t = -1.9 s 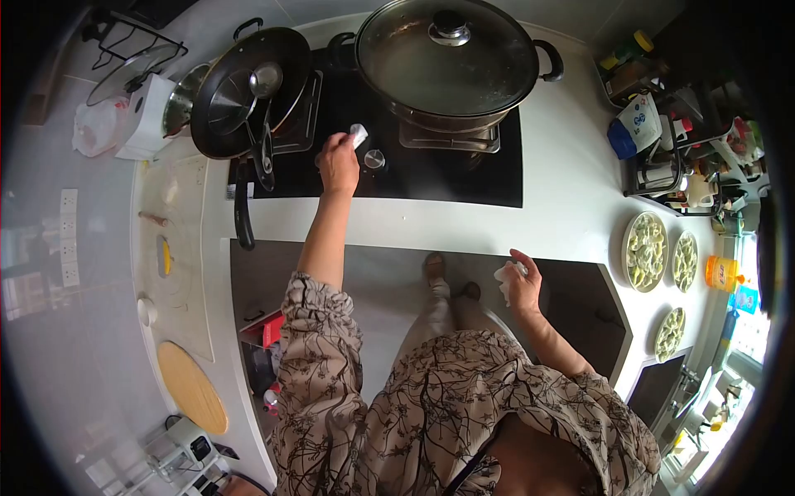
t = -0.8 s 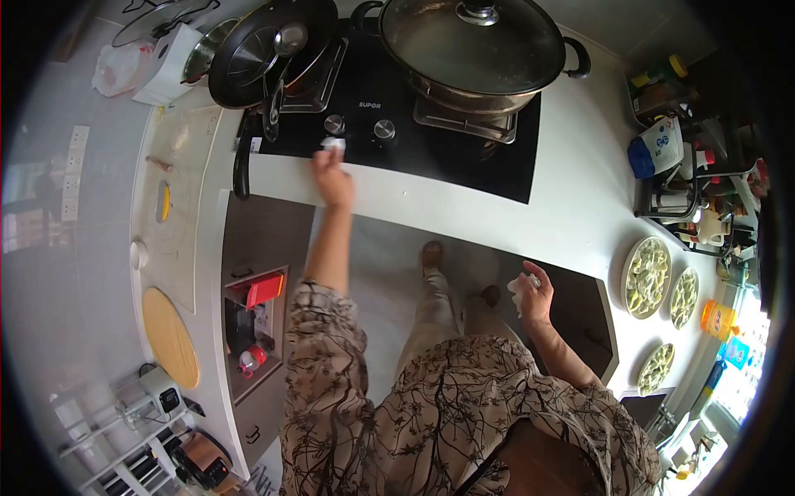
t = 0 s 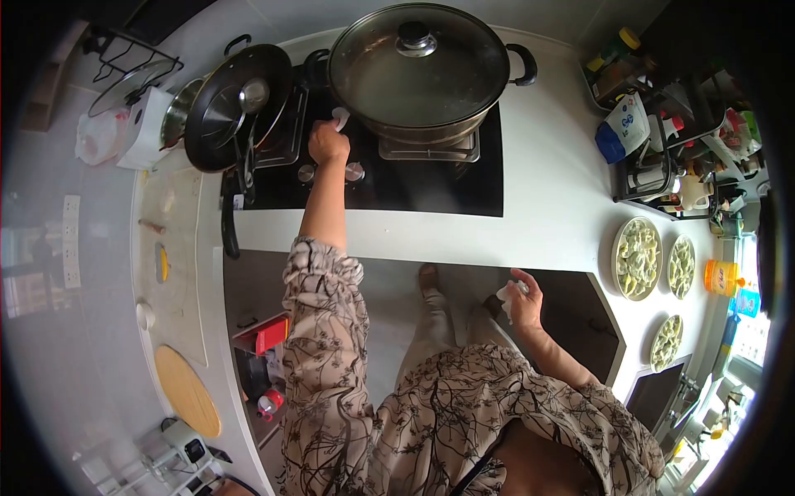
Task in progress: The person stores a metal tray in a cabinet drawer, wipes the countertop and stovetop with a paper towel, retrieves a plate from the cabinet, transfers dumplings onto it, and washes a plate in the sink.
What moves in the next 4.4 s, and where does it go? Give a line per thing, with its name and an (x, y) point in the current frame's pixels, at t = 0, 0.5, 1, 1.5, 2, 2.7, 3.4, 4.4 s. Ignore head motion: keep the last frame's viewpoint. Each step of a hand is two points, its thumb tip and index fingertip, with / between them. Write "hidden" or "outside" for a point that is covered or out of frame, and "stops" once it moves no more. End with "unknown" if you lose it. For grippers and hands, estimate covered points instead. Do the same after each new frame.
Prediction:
crumpled white paper towel: (339, 118) (366, 144) (400, 188) (421, 166) (386, 195) (546, 206) (549, 220) (581, 229)
crumpled white paper towel: (511, 295) (519, 296) (530, 302) (531, 302) (530, 303) (578, 320) (571, 317) (602, 324)
left hand: (335, 133)/(337, 123) (379, 162)/(369, 157) (401, 206)/(399, 194) (422, 180)/(423, 168) (385, 211)/(386, 201) (536, 218)/(543, 211) (533, 229)/(542, 220) (568, 230)/(573, 222)
right hand: (509, 283)/(511, 274) (520, 285)/(520, 274) (530, 291)/(530, 280) (530, 291)/(531, 280) (530, 293)/(530, 281) (583, 308)/(584, 298) (574, 306)/(575, 296) (610, 313)/(607, 308)

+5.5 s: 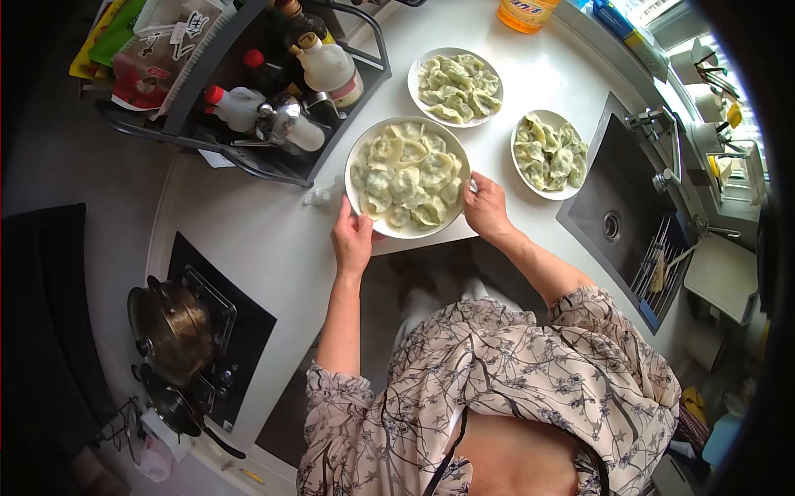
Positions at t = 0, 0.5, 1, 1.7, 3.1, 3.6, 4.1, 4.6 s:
crumpled white paper towel: (472, 186) (471, 183) (464, 201) (486, 214) (286, 255) stops
cabinet drawer with a wire dish rack: hidden hidden hidden hidden (310, 357) (328, 384) stops
left hand: (358, 220)/(346, 196) (361, 217)/(348, 197) (365, 223)/(351, 203) (355, 247)/(339, 234) (317, 401)/(310, 401) (332, 435)/(331, 435) (277, 406)/(275, 408) (272, 411)/(274, 408)
right hand: (457, 187)/(451, 184) (465, 185)/(462, 181) (461, 197)/(459, 192) (481, 204)/(476, 197) (296, 409)/(290, 404) (300, 408)/(296, 403) (286, 410)/(279, 392) (283, 404)/(279, 382)

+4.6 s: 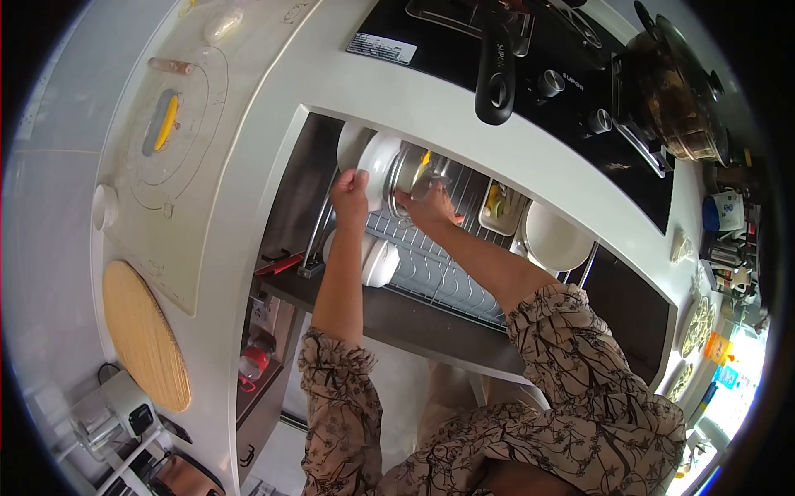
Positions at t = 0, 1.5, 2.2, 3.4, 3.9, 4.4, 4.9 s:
deep white plate with a dark rim: (696, 327) (696, 327) (694, 330) (700, 363) stops
white plate with a faint pattern: (379, 169) (702, 395) (683, 398) (717, 364) stops
pile of boiled dumplings: (697, 327) (697, 327) (695, 332) (704, 365) (702, 367) (707, 365) (710, 360)
left hand: (365, 171)/(365, 172) (673, 329)/(675, 316) (682, 316)/(678, 309) (695, 340)/(694, 330) (697, 340)/(692, 334) stops
right hand: (398, 195)/(440, 183) (673, 402)/(670, 397) (652, 403)/(648, 398) (684, 369)/(678, 360) stops

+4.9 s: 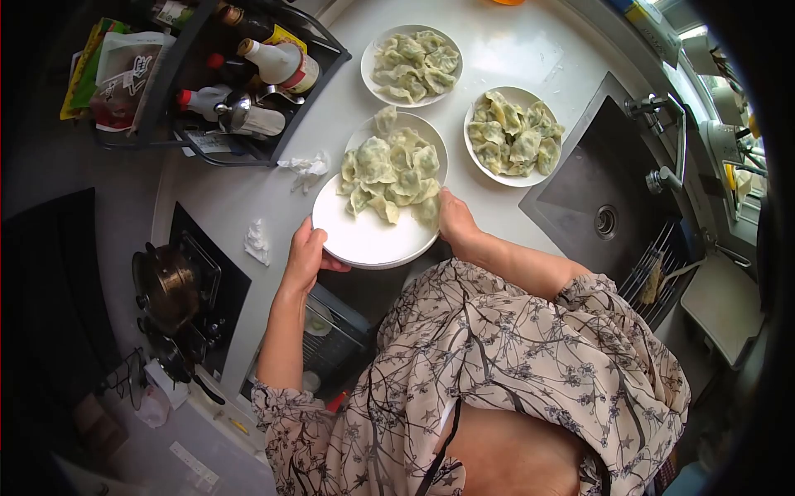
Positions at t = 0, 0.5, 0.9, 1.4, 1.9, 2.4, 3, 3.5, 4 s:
deep white plate with a dark rim: (375, 215) (375, 222) (364, 228) (360, 227) (340, 244) (341, 233) (573, 151) (577, 151) (514, 117)
white plate with a faint pattern: (396, 156) (396, 156) (396, 156) (396, 156) (396, 156) (396, 156) (381, 167) (364, 166) (434, 100)
pile of boiled dumplings: (390, 170) (394, 164) (390, 160) (398, 155) (379, 155) (379, 155) (379, 166) (362, 164) (441, 96)
left hand: (328, 230)/(338, 215) (317, 239)/(329, 225) (307, 242)/(319, 228) (299, 240)/(312, 229) (288, 262)/(300, 248) (285, 251)/(294, 227) (373, 206)/(366, 191) (332, 209)/(328, 185) (340, 126)/(354, 103)
right hand: (447, 188)/(428, 202) (439, 200)/(420, 214) (431, 205)/(411, 221) (426, 206)/(407, 223) (406, 217)/(391, 230) (422, 241)/(413, 235) (601, 220)/(604, 214) (594, 214)/(602, 213) (519, 173)/(517, 156)

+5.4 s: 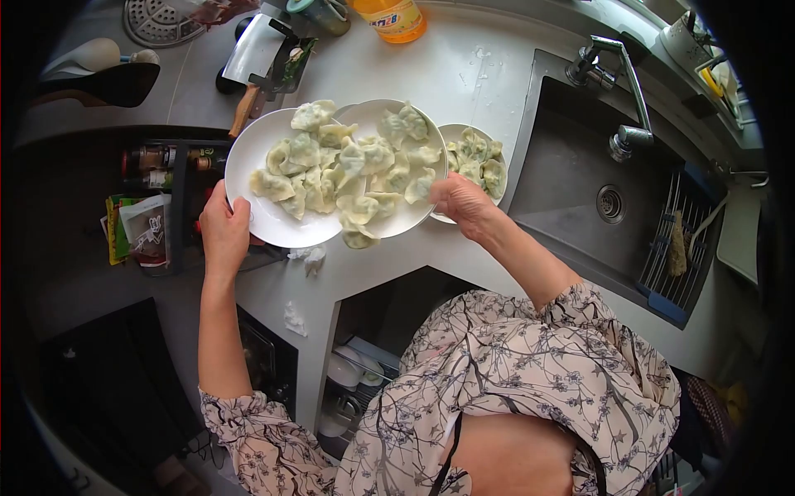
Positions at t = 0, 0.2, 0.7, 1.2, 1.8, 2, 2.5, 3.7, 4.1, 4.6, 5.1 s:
deep white plate with a dark rim: (384, 169) (377, 175) (360, 241) (352, 237) (360, 231) (356, 232) (357, 233) (350, 222) stops
white plate with a faint pattern: (293, 177) (292, 182) (280, 252) (288, 277) (278, 279) (277, 281) (265, 277) (565, 235) (569, 201) (544, 184) (549, 177)
pile of boiled dumplings: (345, 174) (345, 175) (327, 240) (328, 248) (340, 237) (354, 233) (355, 234) (351, 221) stops
chrome faucet handle: (604, 79) (604, 79) (604, 79) (604, 79) (604, 79) (604, 79) (604, 79) (604, 79) (550, 74) (554, 83) (545, 83)
left hand: (240, 199)/(244, 187) (237, 204)/(242, 192) (238, 263)/(241, 248) (264, 281)/(266, 272) (258, 283)/(259, 274) (255, 285)/(256, 275) (256, 276)/(247, 261) (504, 205)/(503, 203) (552, 97)/(560, 73) (552, 126)/(566, 106) (545, 202)/(543, 176)
right hand: (431, 198)/(428, 179) (425, 202)/(422, 185) (408, 253)/(399, 238) (397, 245)/(385, 232) (400, 237)/(393, 227) (396, 235)/(391, 228) (396, 228)/(401, 226) (567, 259)/(564, 247) (570, 230)/(568, 225) (554, 203)/(549, 201) (568, 188)/(555, 190)

